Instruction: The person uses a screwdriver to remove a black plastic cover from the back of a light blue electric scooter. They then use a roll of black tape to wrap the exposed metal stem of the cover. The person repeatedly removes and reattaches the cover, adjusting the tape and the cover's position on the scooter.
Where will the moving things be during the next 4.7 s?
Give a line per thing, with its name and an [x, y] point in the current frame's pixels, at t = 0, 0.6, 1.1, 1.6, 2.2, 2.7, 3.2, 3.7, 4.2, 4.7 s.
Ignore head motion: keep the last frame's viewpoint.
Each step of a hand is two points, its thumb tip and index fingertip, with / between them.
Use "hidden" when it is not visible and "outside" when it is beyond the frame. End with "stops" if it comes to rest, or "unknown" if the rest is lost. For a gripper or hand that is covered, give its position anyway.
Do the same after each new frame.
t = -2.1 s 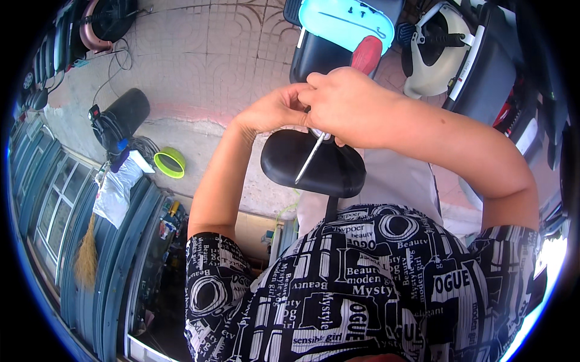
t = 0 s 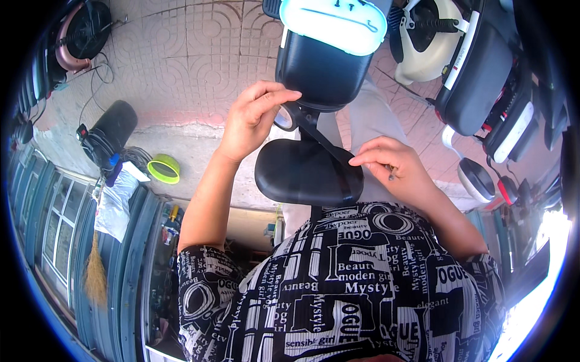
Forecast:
red-handled screwdriver: [392, 173] [399, 201] [384, 184] [386, 185] [369, 178] [350, 153] [385, 101] [375, 111] [361, 124] [345, 140]
roll of black tape: [285, 117] [288, 118] [291, 123] [299, 119] [298, 132] [306, 140] [328, 132] [351, 118] [354, 111] [333, 114]
left hand: [275, 105]/[296, 96] [279, 104]/[298, 92] [284, 112]/[301, 102] [287, 107]/[308, 97] [291, 125]/[307, 117] [305, 139]/[314, 127] [328, 125]/[335, 111] [343, 118]/[355, 100] [347, 116]/[360, 99] [316, 85]/[344, 83]
right hand: [373, 167]/[356, 162] [383, 183]/[364, 175] [376, 175]/[346, 159] [379, 177]/[350, 156] [368, 175]/[339, 151] [357, 153]/[329, 142] [378, 116]/[358, 117] [375, 105]/[364, 86] [372, 96]/[361, 82] [335, 137]/[306, 129]

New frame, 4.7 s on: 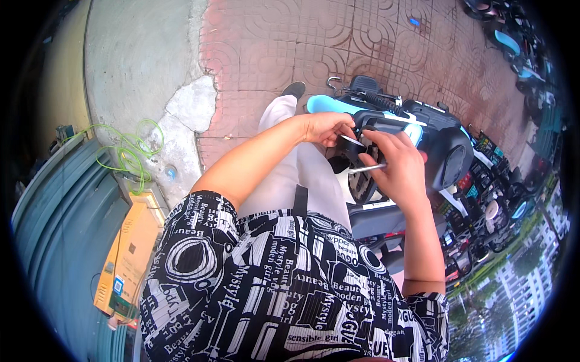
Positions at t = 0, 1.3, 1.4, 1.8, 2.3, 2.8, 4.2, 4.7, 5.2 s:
red-handled screwdriver: [381, 166] [361, 115] [360, 115] [368, 110] [365, 126] [357, 124] [358, 125] [364, 130] [369, 130]
roll of black tape: [352, 145] [361, 132] [358, 131] [359, 131] [357, 138] [362, 133] [347, 131] [348, 142] [353, 142]
left hand: [352, 123]/[353, 141] [372, 132]/[375, 133] [372, 134]/[374, 133] [372, 137]/[374, 136] [369, 140]/[373, 132] [369, 140]/[371, 124] [360, 133]/[358, 140] [355, 124]/[363, 131] [367, 137]/[369, 139]
right hand: [369, 157]/[372, 136] [358, 135]/[372, 124] [356, 136]/[368, 123] [365, 139]/[374, 125] [363, 153]/[369, 138] [364, 138]/[355, 131] [347, 141]/[355, 132] [347, 151]/[362, 137] [352, 147]/[365, 137]

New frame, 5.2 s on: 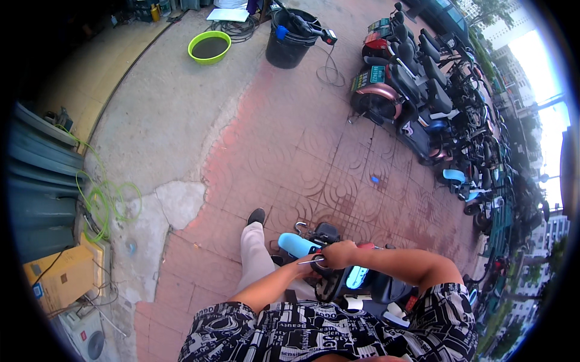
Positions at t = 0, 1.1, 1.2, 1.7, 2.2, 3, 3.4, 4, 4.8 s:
red-handled screwdriver: [333, 255] [405, 257] [394, 265] [359, 303] [352, 304] [353, 312] [333, 313] [231, 223] [152, 54]
roll of black tape: [321, 263] [392, 258] [378, 266] [367, 284] [363, 287] [356, 294] [342, 292] [217, 224] [123, 79]
left hand: [331, 261]/[332, 264] [328, 263]/[330, 262] [329, 263]/[331, 263] [329, 263]/[324, 259] [324, 281]/[327, 269] [335, 305]/[336, 299] [309, 304]/[308, 299] [194, 237]/[202, 228] [116, 92]/[119, 84]
right hand: [321, 266]/[330, 261] [382, 252]/[382, 260] [374, 261]/[373, 269] [362, 279]/[350, 288] [362, 281]/[349, 287] [353, 295]/[338, 290] [336, 292]/[329, 297] [224, 223]/[231, 215] [134, 55]/[136, 72]

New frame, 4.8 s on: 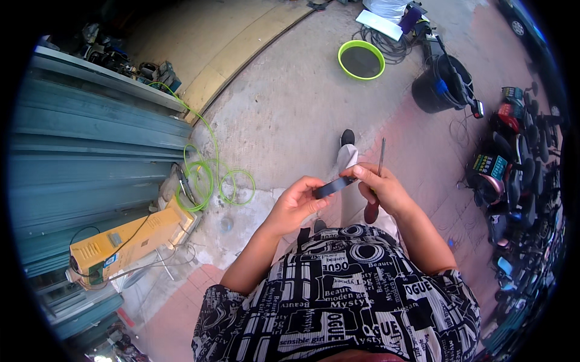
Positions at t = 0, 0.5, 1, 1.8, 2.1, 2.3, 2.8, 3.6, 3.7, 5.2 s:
red-handled screwdriver: [377, 181] [386, 42] outside outside outside outside outside outside outside outside
roll of black tape: [333, 187] [348, 51] [287, 11] outside outside outside outside outside outside outside
left hand: [324, 203]/[325, 187] [357, 57]/[355, 59] [293, 14]/[295, 24] outside outside outside outside outside outside outside
right hand: [355, 169]/[345, 176] [363, 43]/[361, 46] [291, 0]/outside outside outside outside outside outside outside outside

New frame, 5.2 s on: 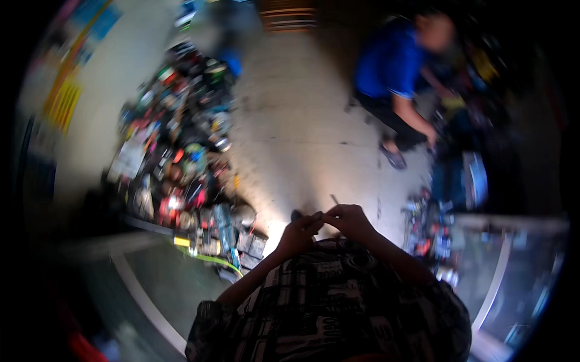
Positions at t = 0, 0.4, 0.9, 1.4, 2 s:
red-handled screwdriver: [339, 205] [377, 221] [419, 244] [434, 210] [448, 189]
roll of black tape: [316, 217] [363, 226] [411, 232] [425, 199] [445, 180]
left hand: [323, 226]/[321, 218] [362, 222]/[356, 225] [409, 236]/[401, 241] [426, 202]/[418, 206] [442, 180]/[435, 183]
right hand: [327, 218]/[328, 217] [372, 218]/[369, 219] [417, 239]/[413, 239] [432, 205]/[429, 205] [445, 184]/[444, 186]

